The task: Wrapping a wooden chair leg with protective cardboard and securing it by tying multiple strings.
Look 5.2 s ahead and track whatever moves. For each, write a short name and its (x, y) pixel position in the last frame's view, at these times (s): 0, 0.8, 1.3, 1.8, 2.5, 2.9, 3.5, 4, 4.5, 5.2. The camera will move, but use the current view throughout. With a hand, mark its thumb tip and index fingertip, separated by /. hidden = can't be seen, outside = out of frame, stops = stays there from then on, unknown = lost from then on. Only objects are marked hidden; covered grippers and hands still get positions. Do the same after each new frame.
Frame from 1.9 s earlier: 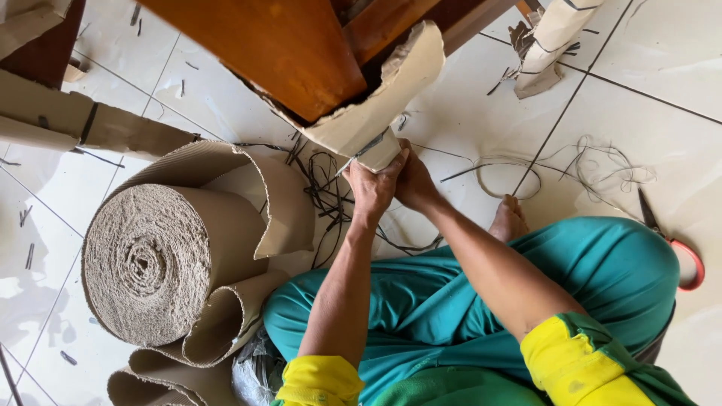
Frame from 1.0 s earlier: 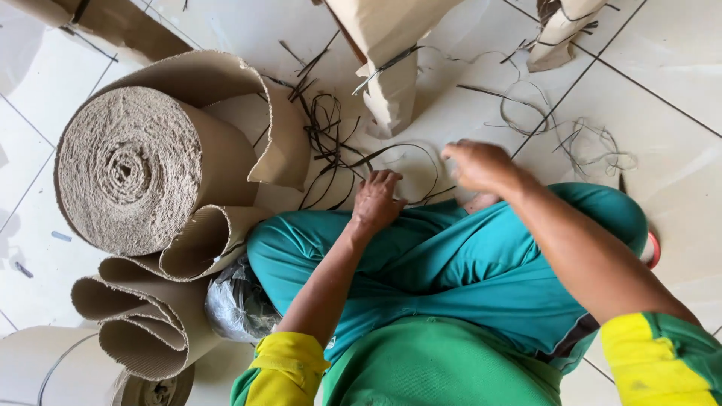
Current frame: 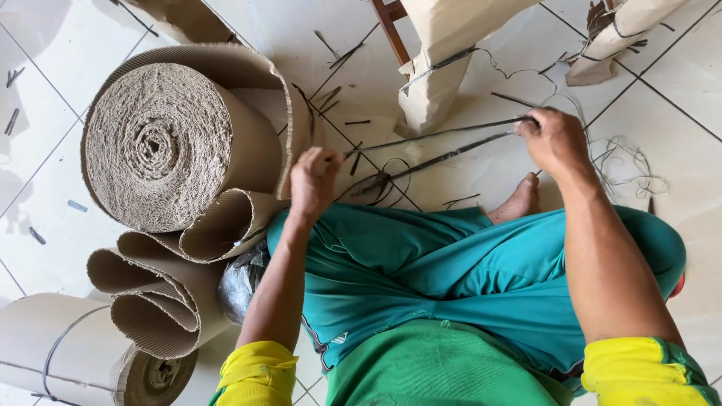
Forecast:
long black plastic string: (406, 158) (415, 178) (338, 131) (311, 157) (286, 186) (302, 180) (275, 182) (284, 187) (275, 179) (283, 181)
left hand: (341, 154)/(339, 158) (447, 198)/(423, 145) (131, 161)/(148, 166) (149, 209)/(120, 190) (405, 176)/(409, 193) (378, 178)/(385, 191) (428, 107)/(395, 82) (436, 97)/(417, 75) (412, 102)/(415, 76) (402, 72)/(408, 78)
right hand: (525, 124)/(524, 125) (452, 171)/(458, 162) (613, 117)/(615, 100) (535, 142)/(530, 143) (554, 123)/(533, 133) (554, 112)/(559, 89) (448, 107)/(441, 95) (452, 79)/(441, 84) (429, 92)/(419, 90) (453, 53)/(452, 51)

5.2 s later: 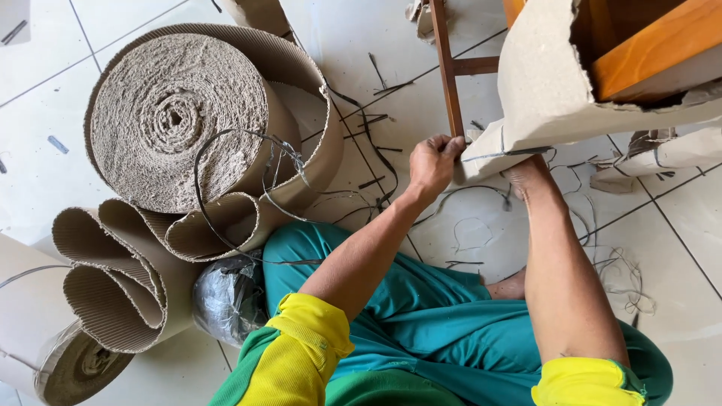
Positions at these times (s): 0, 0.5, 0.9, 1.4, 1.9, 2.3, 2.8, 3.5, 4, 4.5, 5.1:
left hand: (462, 142)/(465, 149) (447, 188)/(455, 199) (450, 194)/(452, 208) (451, 211)/(455, 213) (437, 199)/(432, 206) (446, 204)/(448, 210) (452, 205)/(456, 213) (457, 212)/(459, 217) (433, 187)/(416, 205) (454, 145)/(443, 160) (459, 182)/(456, 178)
right hand: (507, 139)/(507, 136) (460, 208)/(449, 213) (456, 231)/(457, 216) (465, 209)/(464, 206) (440, 233)/(432, 232) (477, 213)/(475, 194) (465, 216)/(456, 219) (462, 197)/(459, 203) (531, 199)/(519, 203) (488, 189)/(480, 199) (480, 205)/(473, 206)

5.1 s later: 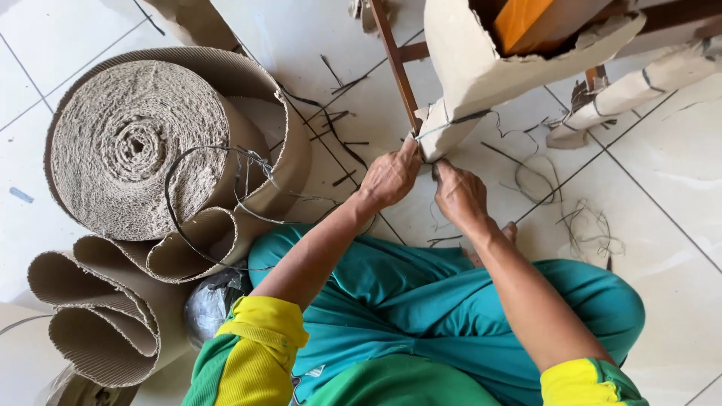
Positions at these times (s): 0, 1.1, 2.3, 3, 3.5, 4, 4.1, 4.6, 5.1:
long black plastic string: (276, 194) (255, 196) (281, 195) (266, 197) (266, 207) (277, 209) (274, 212) (271, 214) (270, 216)
left hand: (417, 157)/(413, 154) (369, 154)/(371, 167) (444, 206)/(448, 221) (432, 94)/(431, 116) (356, 152)/(371, 157) (419, 184)/(426, 204) (423, 189)/(429, 208) (422, 181)/(418, 197) (413, 188)/(416, 196)
right hand: (442, 175)/(437, 178) (532, 210)/(531, 191) (464, 184)/(449, 175) (473, 116)/(466, 122) (472, 165)/(463, 173) (457, 191)/(452, 180) (429, 186)/(431, 182) (412, 216)/(406, 224) (433, 203)/(432, 193)

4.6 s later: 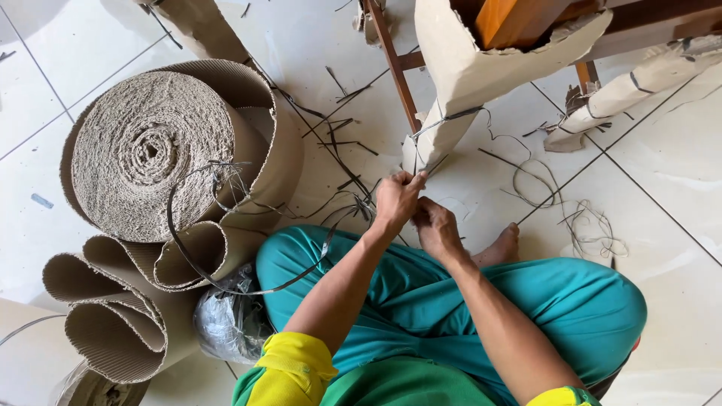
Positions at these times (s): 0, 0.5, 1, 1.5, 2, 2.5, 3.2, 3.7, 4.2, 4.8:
left hand: (425, 178)/(421, 194) (417, 185)/(420, 193) (420, 180)/(424, 184) (422, 181)/(424, 186) (425, 182)/(425, 187) (397, 156)/(388, 163) (408, 127)/(408, 141) (413, 132)/(405, 141) (427, 163)/(414, 169) (421, 169)/(405, 175)
right hand: (416, 211)/(410, 219) (436, 199)/(435, 190) (416, 181)/(426, 176) (426, 189)/(417, 190) (421, 173)/(420, 177) (471, 164)/(467, 168) (455, 173)/(451, 177) (434, 191)/(432, 197) (433, 190)/(435, 203) (455, 183)/(464, 198)

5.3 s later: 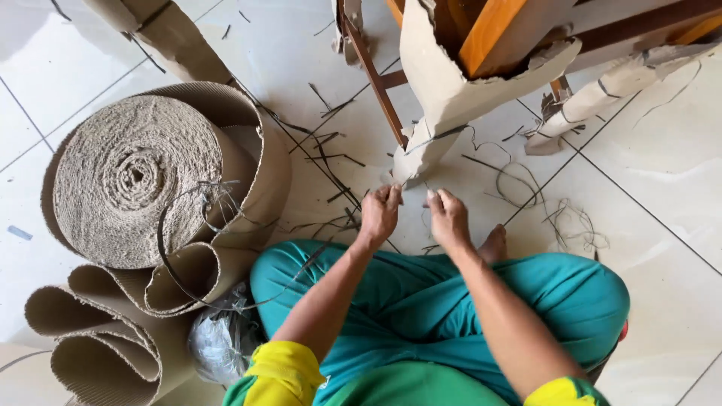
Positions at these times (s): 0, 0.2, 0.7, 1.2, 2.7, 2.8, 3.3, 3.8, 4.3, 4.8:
left hand: (398, 187)/(400, 206) (410, 194)/(420, 191) (414, 195)/(418, 198) (412, 191)/(418, 206) (376, 169)/(357, 183) (374, 172)/(356, 185) (412, 186)/(394, 154) (420, 177)/(410, 158) (413, 184)/(400, 168) (413, 192)/(392, 171)
right hand: (431, 193)/(428, 208) (425, 209)/(416, 207) (421, 198)/(415, 197) (415, 183)/(409, 188) (468, 155)/(462, 162) (471, 153)/(465, 161) (422, 190)/(428, 170) (416, 198)/(415, 177) (419, 204)/(417, 172) (521, 194)/(515, 180)

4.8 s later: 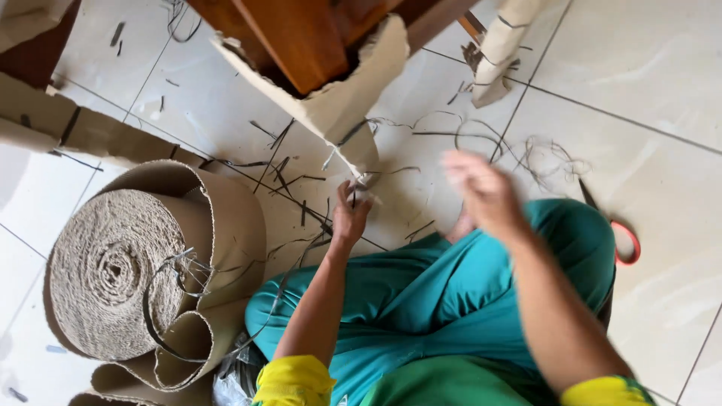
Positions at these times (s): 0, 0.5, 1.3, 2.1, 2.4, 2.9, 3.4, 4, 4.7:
red-handled scissors: (609, 223) (609, 223) (593, 236) (411, 189) (402, 173) (427, 219) (394, 213) (385, 207) (551, 172)
long black plastic string: (248, 265) (249, 258) (251, 255) (245, 256) (247, 258) (241, 260) (236, 260) (234, 264) (227, 260)
left hand: (374, 199)/(350, 183) (380, 214)/(369, 203) (369, 180)/(372, 188) (362, 203)/(374, 208) (365, 206)/(376, 212) (361, 208)/(373, 214) (360, 209)/(373, 215) (365, 215)/(376, 223) (346, 235)/(358, 221)
right hand: (458, 174)/(448, 162) (565, 276)/(586, 255) (589, 270)/(587, 245) (413, 185)/(391, 178) (405, 157)/(382, 165) (413, 218)/(410, 217) (386, 219)/(398, 211) (376, 207)/(387, 202) (563, 192)/(570, 175)

